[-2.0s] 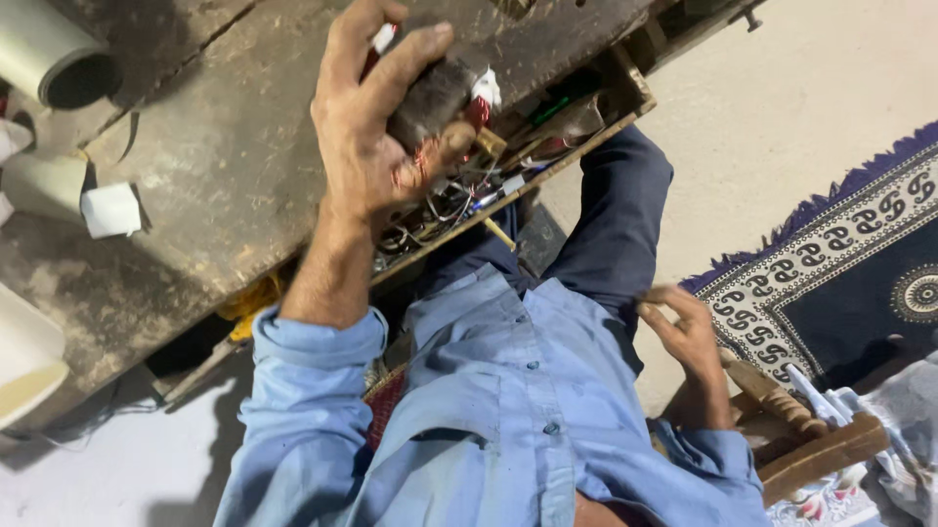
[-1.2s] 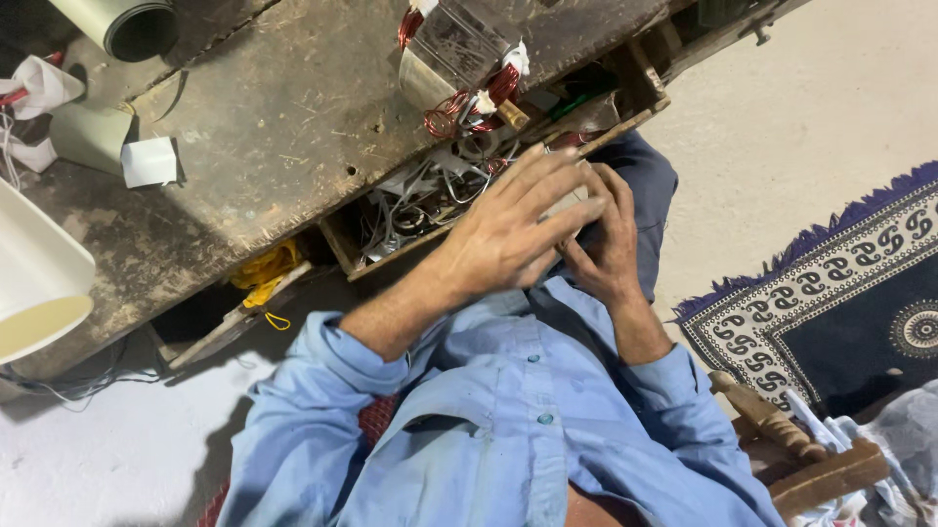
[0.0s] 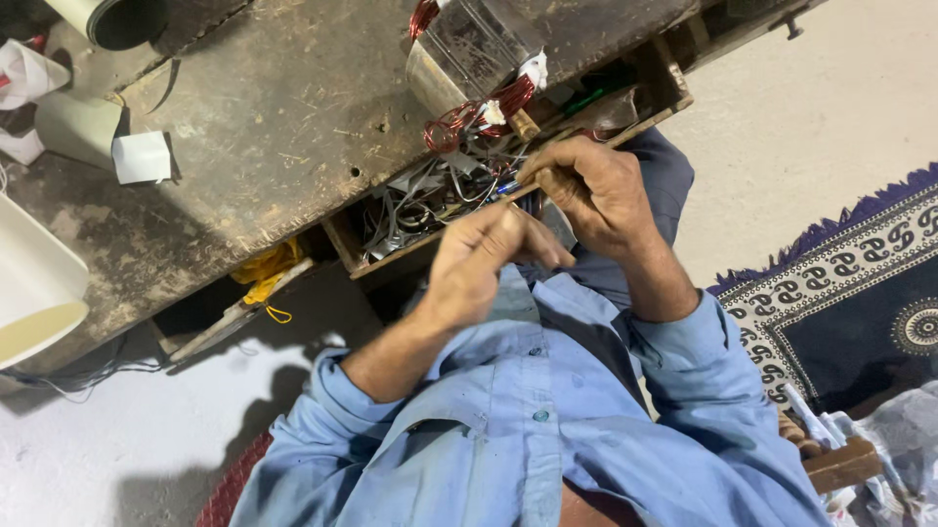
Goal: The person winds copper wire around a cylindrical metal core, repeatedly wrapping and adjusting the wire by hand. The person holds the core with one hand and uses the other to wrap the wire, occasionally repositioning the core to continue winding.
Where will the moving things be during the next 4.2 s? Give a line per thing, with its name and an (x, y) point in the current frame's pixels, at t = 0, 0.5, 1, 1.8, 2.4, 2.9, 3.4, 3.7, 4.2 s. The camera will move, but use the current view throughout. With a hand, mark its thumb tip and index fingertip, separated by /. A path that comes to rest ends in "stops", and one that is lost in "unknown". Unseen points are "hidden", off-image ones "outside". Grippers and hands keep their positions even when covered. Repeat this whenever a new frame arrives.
loose length of thin copper wire: (522, 193) (511, 187) (550, 165) (535, 160) hidden hidden hidden hidden (585, 133)
left hand: (511, 219)/(542, 253) (444, 165)/(472, 194) (361, 54)/(354, 30) (446, 36)/(447, 45) outside/(388, 18) unknown
right hand: (543, 173)/(540, 166) (542, 216)/(547, 195) (558, 199)/(578, 188) (530, 179)/(548, 175) (523, 138)/(529, 128) (524, 127)/(499, 114) (531, 121)/(493, 108) (523, 140)/(519, 103) (581, 135)/(592, 134)

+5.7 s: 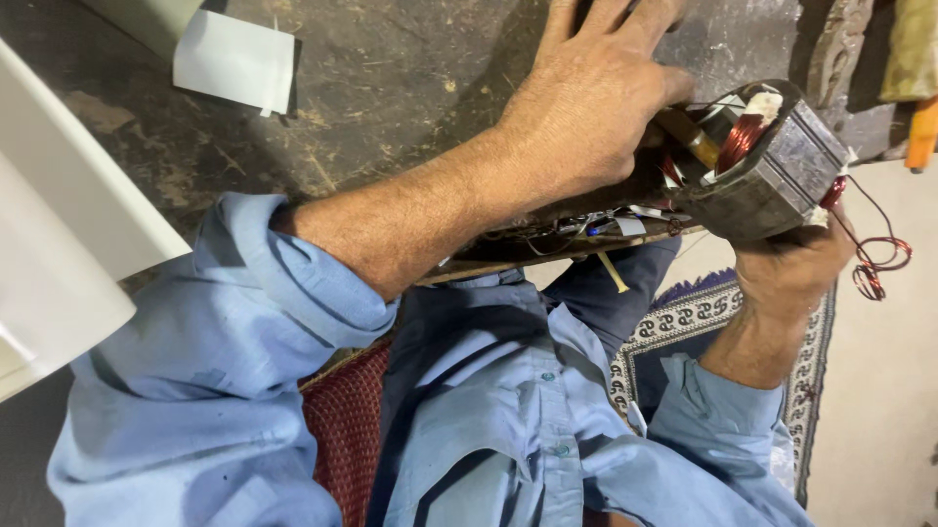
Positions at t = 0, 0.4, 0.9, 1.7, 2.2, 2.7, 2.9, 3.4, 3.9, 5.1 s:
metal stator core with copper coils: (762, 164) (790, 160) (825, 156) (645, 123) (619, 107) (668, 151) (671, 157) (662, 131) (715, 137) (715, 137)
loose length of thin copper wire: hidden hidden hidden hidden hidden (609, 200) (596, 220) (568, 244) (579, 245) (598, 213)
left hand: (635, 126)/(687, 94) (681, 121)/(693, 106) (732, 109)/(739, 82) (570, 198)/(612, 37) (616, 257)/(700, 110) (620, 208)/(677, 132) (632, 209)/(672, 139) (608, 195)/(683, 117) (596, 268)/(643, 245) (556, 182)/(560, 220)
right hand: (726, 195)/(784, 154) (752, 185)/(815, 134) (776, 181)/(833, 143) (626, 178)/(648, 172) (606, 184)/(633, 170) (622, 199)/(621, 226) (610, 229)/(614, 266) (602, 328)/(607, 343) (563, 298)/(587, 260) (600, 244)/(612, 230)

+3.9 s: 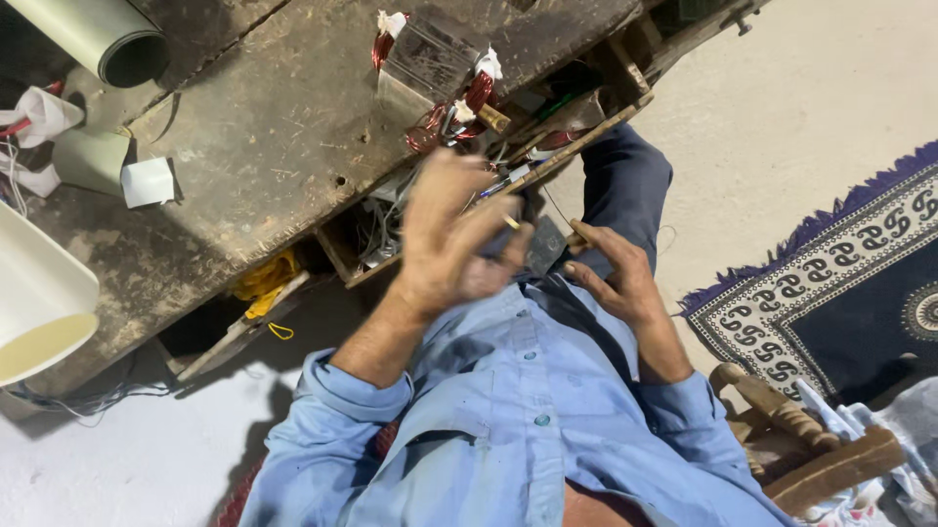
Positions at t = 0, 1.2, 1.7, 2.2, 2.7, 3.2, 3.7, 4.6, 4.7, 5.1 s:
metal stator core with copper coils: (431, 70) (431, 70) (431, 70) (437, 78) (441, 89) (447, 89) (450, 100) (429, 79) stops
loose length of thin copper wire: (560, 214) (494, 174) (527, 164) (514, 159) hidden hidden hidden hidden hidden hidden
left hand: (518, 222)/(513, 182) (433, 166)/(456, 195) (385, 115)/(347, 72) (439, 112)/(420, 5) (390, 53)/(403, 7) (367, 50)/(366, 20) (341, 64)/(333, 55) (390, 91)/(377, 36) (387, 91)/(380, 40) (395, 93)/(386, 48)
right hand: (569, 270)/(575, 224) (524, 200)/(519, 183) (537, 189)/(548, 184) (528, 168)/(540, 166) (505, 164)/(521, 158) (504, 134)/(492, 119) (504, 140)/(493, 132) (537, 115)/(528, 94) (553, 122)/(544, 110) (517, 156)/(535, 95)

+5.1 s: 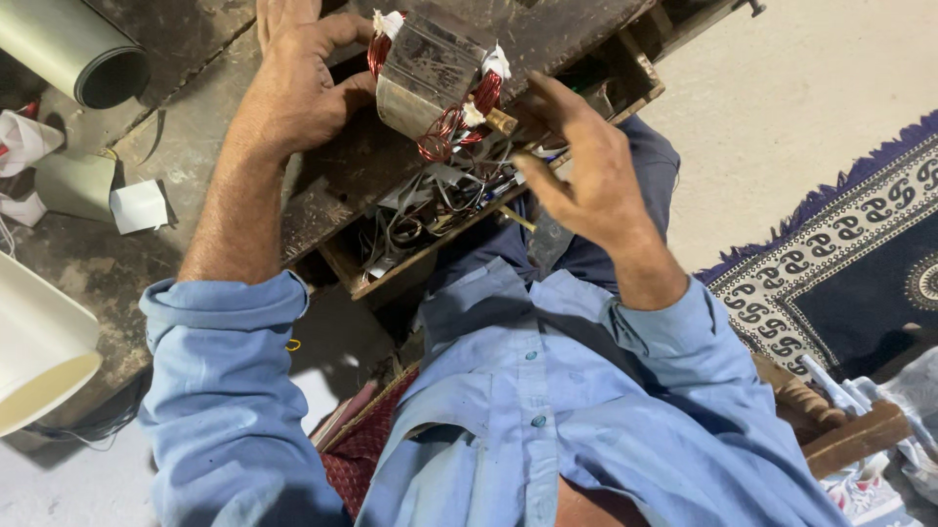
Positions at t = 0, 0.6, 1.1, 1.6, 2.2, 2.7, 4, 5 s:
loose length of thin copper wire: hidden hidden (381, 215) (530, 164) (578, 199) (550, 191) (492, 175) (504, 147)
left hand: (390, 90)/(377, 43) (396, 101)/(386, 56) (435, 161)/(405, 36) (487, 164)/(459, 91) (488, 158)/(450, 53) (531, 229)/(537, 204) (435, 165)/(458, 197) (422, 39)/(428, 55)
right hand: (521, 154)/(540, 90) (496, 148)/(545, 135) (500, 145)/(542, 147) (545, 174)/(573, 198) (636, 271)/(645, 244) (553, 235)/(562, 183) (533, 195)/(533, 179) (512, 158)/(521, 155)

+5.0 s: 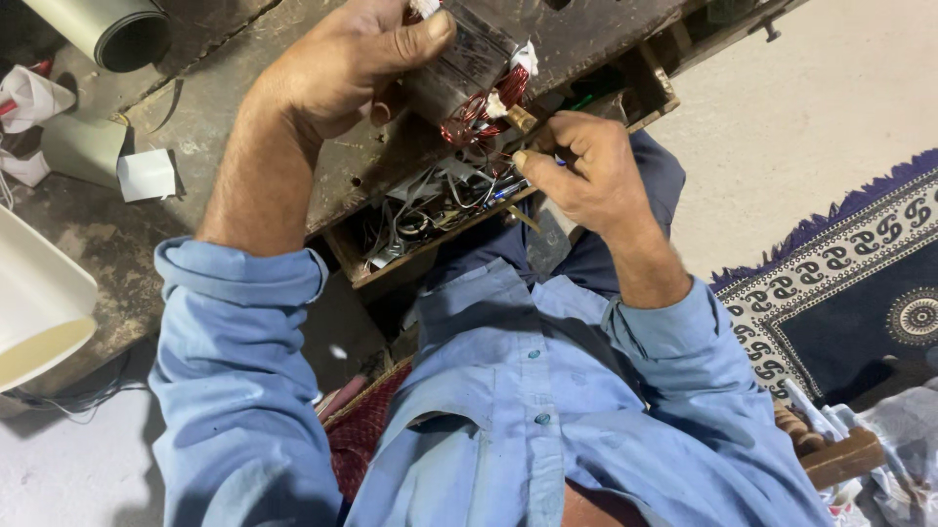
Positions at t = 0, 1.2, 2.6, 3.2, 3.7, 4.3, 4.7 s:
metal stator core with copper coils: (463, 64) (460, 75) (463, 71) (488, 93) (539, 84) (491, 81) (466, 85)
left hand: (447, 34)/(450, 52) (368, 14)/(357, 25) (412, 77)/(410, 29) (425, 123)/(428, 65) (468, 121)/(467, 66) (493, 193)/(490, 78) (494, 156)/(500, 87)
right hand: (524, 160)/(532, 158) (511, 123)/(489, 121) (572, 138)/(582, 130) (552, 132)/(558, 90) (588, 129)/(619, 123) (542, 140)/(569, 156) (545, 136)/(577, 168)

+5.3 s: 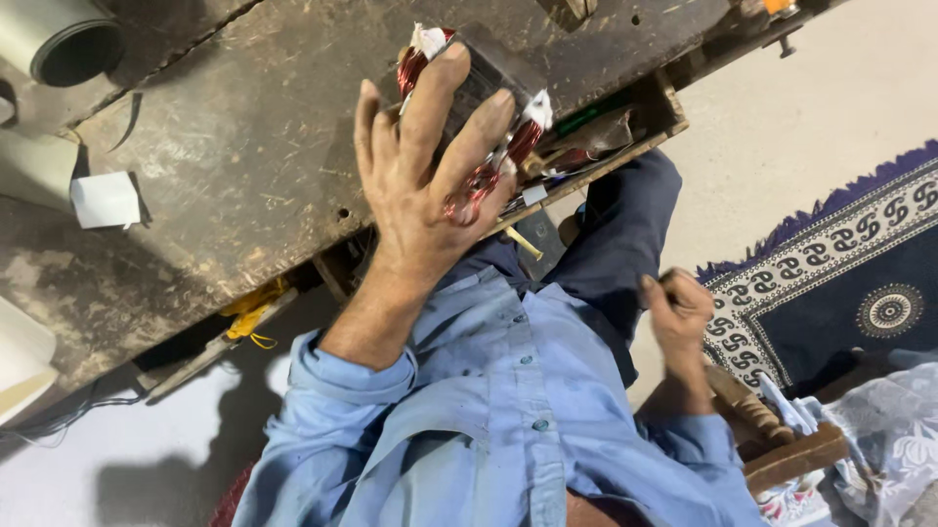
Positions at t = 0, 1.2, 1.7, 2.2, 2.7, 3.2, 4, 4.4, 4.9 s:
metal stator core with copper coils: (472, 105) (586, 103) (655, 139) (746, 127) (762, 105) (735, 88) (547, 69) (475, 63) (437, 58)
loose length of thin copper wire: hidden hidden (309, 220) (305, 216) (304, 218) (304, 220) (298, 214) (286, 205) (301, 224)
left hand: (504, 167)/(509, 104) (363, 179)/(263, 108) (352, 180)/(246, 112) (338, 188)/(230, 120) (334, 190)/(222, 123) (335, 191)/(216, 128) (331, 185)/(187, 128) (309, 185)/(170, 120) (329, 189)/(312, 179)
right hand: (639, 274)/(653, 296) (674, 67)/(612, 21) (797, 133)/(696, 58) (809, 198)/(694, 60) (852, 182)/(714, 50) (831, 161)/(695, 38) (506, 153)/(624, 14) (428, 143)/(516, 30) (547, 172)/(578, 130)

